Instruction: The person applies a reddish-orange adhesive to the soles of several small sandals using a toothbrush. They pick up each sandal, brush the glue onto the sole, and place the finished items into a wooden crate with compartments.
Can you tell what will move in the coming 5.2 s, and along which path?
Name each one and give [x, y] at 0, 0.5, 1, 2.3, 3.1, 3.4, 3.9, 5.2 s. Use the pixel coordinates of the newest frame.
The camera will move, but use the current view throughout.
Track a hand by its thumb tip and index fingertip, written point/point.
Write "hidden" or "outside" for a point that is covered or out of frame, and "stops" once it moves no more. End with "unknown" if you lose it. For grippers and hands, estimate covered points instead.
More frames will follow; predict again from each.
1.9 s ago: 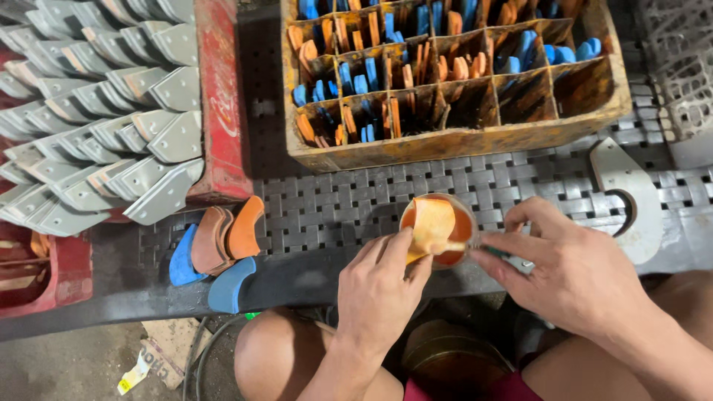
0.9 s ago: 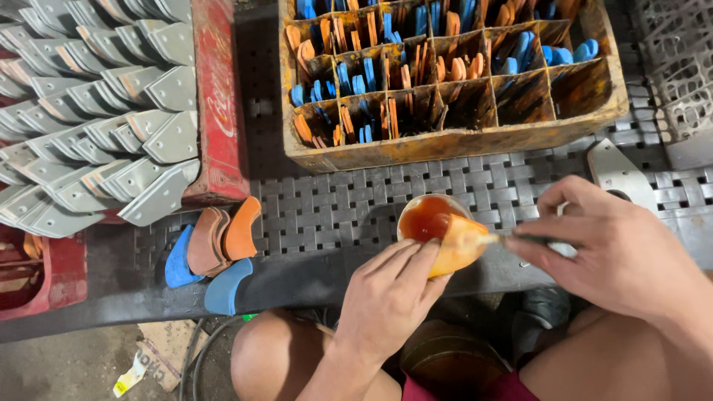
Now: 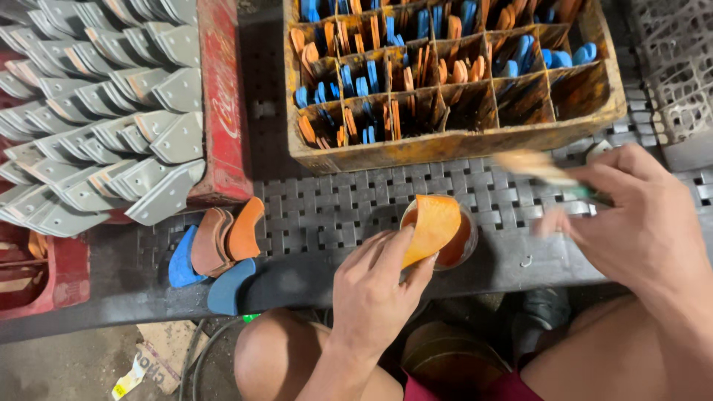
green and white toothbrush: [563, 180] [524, 248] [583, 225] [412, 75] [247, 240] [246, 240] [470, 154] [547, 199]
stack of curved orange sole pieces: [431, 228] [414, 231] [416, 223] [434, 122] [437, 114] stops
stack of curved orange sole pieces: [244, 229] [244, 229] [244, 229] [244, 229] [242, 236] [244, 241] [408, 213] [479, 237]
left hand: [431, 256]/[409, 229] [424, 263]/[435, 229] [424, 278]/[422, 204] [482, 295]/[477, 269] [464, 391]/[464, 368] [459, 386]/[457, 370] [447, 266]/[455, 266] [475, 288]/[454, 255]
right hand: [531, 227]/[547, 183] [452, 279]/[464, 249] [472, 231]/[480, 205] [435, 103]/[443, 95] [279, 224]/[261, 222] [277, 219]/[252, 220] [441, 193]/[425, 171] [481, 238]/[475, 191]

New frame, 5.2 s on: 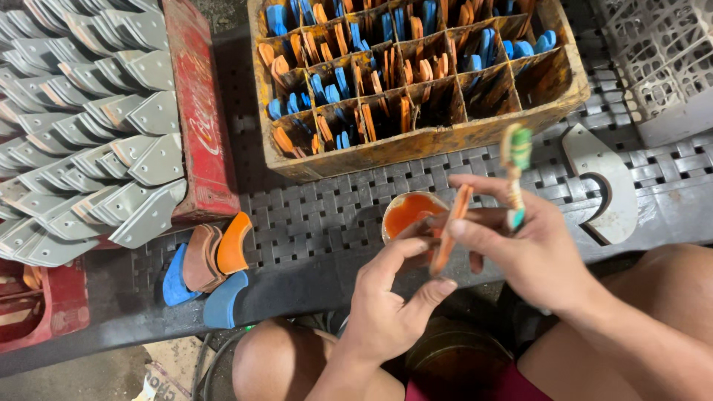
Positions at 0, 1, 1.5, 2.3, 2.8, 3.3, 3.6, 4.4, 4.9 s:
green and white toothbrush: [515, 187] [439, 226] [448, 219] [442, 273] [441, 292] [569, 154] [488, 199] [479, 210] [476, 217]
stack of curved orange sole pieces: [450, 231] [327, 195] [329, 199] [335, 202] [335, 201] [370, 209] [403, 218] [414, 224] [417, 227]
left hand: [452, 280]/[431, 250] [345, 238]/[325, 216] [350, 237]/[332, 215] [355, 243]/[336, 221] [355, 242]/[337, 217] [368, 245]/[363, 211] [397, 249]/[395, 218] [406, 256]/[406, 223] [407, 263]/[408, 228]
right hand: [455, 231]/[447, 185] [458, 241]/[464, 220] [456, 239]/[465, 227] [462, 286]/[463, 268] [469, 295]/[470, 293] [559, 198]/[558, 178] [509, 223]/[508, 210] [494, 226]/[496, 213] [483, 223]/[486, 205]

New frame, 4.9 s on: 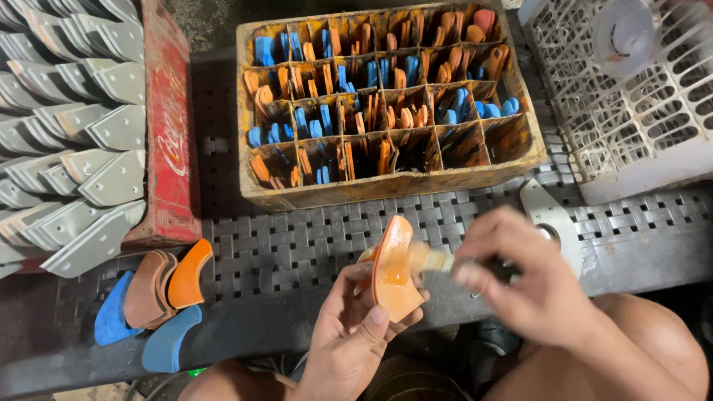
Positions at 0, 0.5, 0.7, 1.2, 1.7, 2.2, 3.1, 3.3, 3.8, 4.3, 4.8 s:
green and white toothbrush: [448, 263] [451, 243] [468, 252] [493, 226] [502, 215] [450, 270] [474, 262] [505, 215] [456, 304] [475, 318] [436, 292]
stack of curved orange sole pieces: [393, 271] [400, 278] [400, 277] [400, 283] [399, 265] [395, 267] [409, 277] [410, 281] [398, 279] [390, 288] [405, 301]
left hand: [380, 307]/[381, 269] [388, 311]/[390, 273] [388, 313]/[390, 272] [388, 319]/[391, 276] [400, 308]/[379, 267] [397, 304]/[365, 265] [403, 309]/[379, 270] [402, 312]/[384, 271] [407, 324]/[354, 255] [404, 324]/[412, 278] [399, 331]/[425, 306]
right hand: [455, 269]/[458, 252] [463, 252]/[472, 235] [470, 264]/[476, 247] [496, 244]/[505, 233] [508, 227]/[521, 212] [462, 277]/[462, 258] [482, 260]/[487, 238] [488, 252]/[506, 192] [474, 300]/[462, 286] [428, 332]/[460, 300] [466, 291]/[461, 282]

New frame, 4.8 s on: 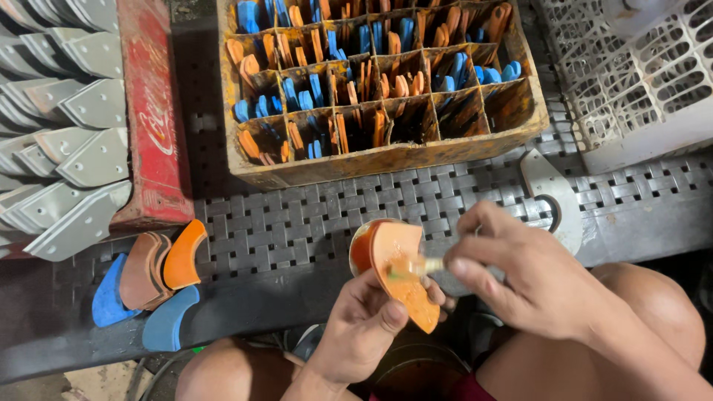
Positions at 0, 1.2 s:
green and white toothbrush: [435, 265] [478, 204]
stack of curved orange sole pieces: [402, 275] [419, 285]
left hand: [396, 305]/[423, 279] [411, 321]/[437, 291]
right hand: [465, 263]/[459, 254] [484, 225]/[490, 207]

